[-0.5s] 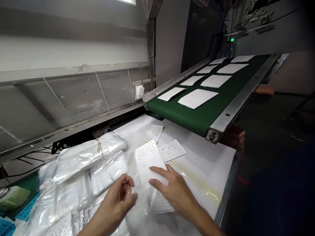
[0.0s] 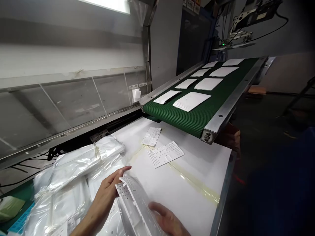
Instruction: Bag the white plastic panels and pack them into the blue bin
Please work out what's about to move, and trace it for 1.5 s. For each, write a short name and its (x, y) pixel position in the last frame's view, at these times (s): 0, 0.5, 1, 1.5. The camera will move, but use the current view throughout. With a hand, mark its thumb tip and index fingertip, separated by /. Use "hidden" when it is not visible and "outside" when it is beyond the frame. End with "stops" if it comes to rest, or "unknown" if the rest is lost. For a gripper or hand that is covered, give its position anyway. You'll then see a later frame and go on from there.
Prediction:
white perforated panel pair: (138, 210) (144, 194) (149, 189) (146, 188)
clear plastic bag: (138, 203) (142, 186) (148, 184) (146, 185)
left hand: (123, 169)/(129, 166) (125, 185)/(124, 187) (142, 195)/(144, 188) (147, 200)/(147, 198)
right hand: (158, 215)/(149, 204) (153, 197)/(159, 173) (159, 187)/(157, 180) (157, 198)/(154, 173)

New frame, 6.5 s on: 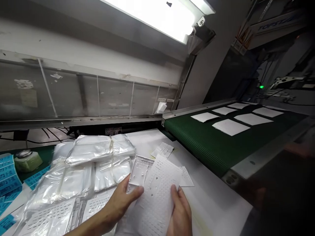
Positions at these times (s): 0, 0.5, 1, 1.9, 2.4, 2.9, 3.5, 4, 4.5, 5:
white plastic panel: (139, 177) (156, 196) (161, 208) (157, 207) (126, 175) (138, 182) (165, 205) (193, 222) (156, 213) (160, 203)
white perforated panel: (157, 195) (157, 198) (161, 208) (157, 207) (126, 175) (138, 182) (165, 205) (195, 222) (158, 214) (160, 204)
clear plastic bag: hidden hidden (115, 171) (122, 173) (112, 171) (100, 176) (154, 208) (145, 201) (149, 176) (156, 184)
left hand: (141, 183)/(143, 172) (158, 206)/(156, 187) (130, 179)/(132, 180) (126, 161)/(124, 165) (113, 157)/(114, 156) (83, 155)/(83, 155) (150, 193)/(148, 204) (155, 175)/(154, 182) (147, 172)/(148, 170) (154, 190)/(153, 188)
right hand: (174, 184)/(170, 179) (164, 194)/(172, 181) (168, 206)/(171, 198) (164, 191)/(162, 182) (130, 164)/(129, 163) (145, 174)/(142, 167) (166, 201)/(157, 203) (201, 228)/(190, 220) (178, 231)/(168, 211) (172, 214)/(167, 193)

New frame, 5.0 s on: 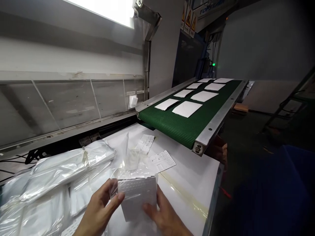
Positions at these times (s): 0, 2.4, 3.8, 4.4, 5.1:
white plastic panel: (138, 198) (114, 208) stops
white perforated panel: (138, 199) (114, 208) stops
clear plastic bag: (134, 180) (114, 207) stops
white plastic panel: (187, 109) (185, 109) (104, 184) (74, 235) (130, 202)
white perforated panel: (166, 104) (166, 104) hidden (94, 215) (140, 216)
right hand: (146, 206)/(144, 185) (171, 110)/(176, 106) unknown

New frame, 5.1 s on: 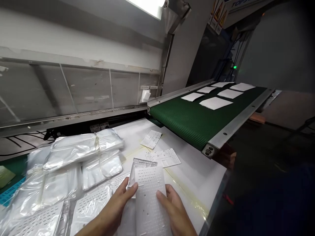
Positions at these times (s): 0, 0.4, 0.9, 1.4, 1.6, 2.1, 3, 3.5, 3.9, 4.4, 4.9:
white plastic panel: (142, 187) (151, 187) (167, 177) (175, 184) (170, 186) (165, 189) (165, 189) (166, 191) (167, 192) stops
white perforated panel: (152, 200) (156, 193) (165, 178) (173, 186) (169, 187) (165, 189) (165, 189) (165, 191) (166, 193) stops
left hand: (136, 182)/(134, 174) (147, 177)/(147, 169) (170, 183)/(167, 177) (170, 187)/(169, 183) (163, 186)/(161, 179) (116, 163)/(111, 164) (116, 164)/(112, 165) (121, 161)/(117, 163) (120, 163)/(116, 165) (121, 164)/(118, 167) (120, 163)/(116, 168)
right hand: (160, 189)/(157, 185) (174, 184)/(164, 180) (179, 182)/(179, 171) (178, 192)/(178, 185) (174, 192)/(176, 187) (170, 185)/(171, 181) (172, 185)/(171, 181) stops

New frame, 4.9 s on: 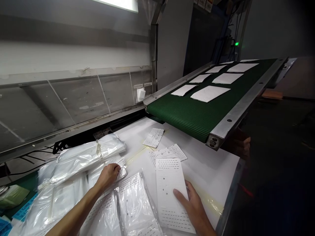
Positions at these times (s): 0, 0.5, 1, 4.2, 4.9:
white plastic panel: (173, 195) (170, 188) (133, 179) hidden (159, 193)
white perforated panel: (173, 195) (170, 188) (133, 179) hidden (159, 195)
clear plastic bag: (107, 172) (106, 172) (105, 175) (132, 170) (154, 172)
left hand: (123, 168)/(119, 173) (122, 166)/(120, 173) (107, 162)/(108, 164) (120, 173)/(122, 189) (144, 174)/(134, 178)
right hand: (177, 186)/(177, 180) (171, 176)/(167, 170) (132, 170)/(135, 162) unknown

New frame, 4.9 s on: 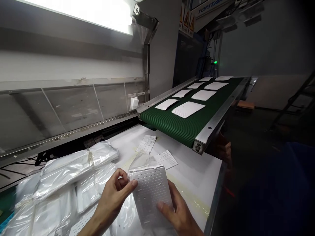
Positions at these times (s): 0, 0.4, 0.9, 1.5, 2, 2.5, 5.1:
white plastic panel: (151, 197) (162, 194) (162, 186) (168, 193) (167, 193) (165, 194) hidden
white perforated panel: (151, 198) (162, 194) (162, 186) (168, 193) (167, 193) (165, 194) hidden
clear plastic bag: (146, 177) (157, 177) (160, 174) (167, 182) (166, 180) (166, 183) hidden
white plastic panel: (188, 109) (188, 109) (188, 109) (188, 109) (188, 109) (188, 109) (178, 113)
left hand: (137, 179)/(128, 183) (149, 178)/(144, 169) (154, 172)/(151, 165) (159, 183)/(153, 172) (161, 186)/(156, 176) (160, 187)/(159, 181) unknown
right hand: (162, 199)/(159, 178) (176, 202)/(165, 179) (173, 191)/(167, 170) (188, 177)/(186, 178) (186, 167)/(185, 169) (185, 185)/(183, 178) (168, 120)/(170, 114)

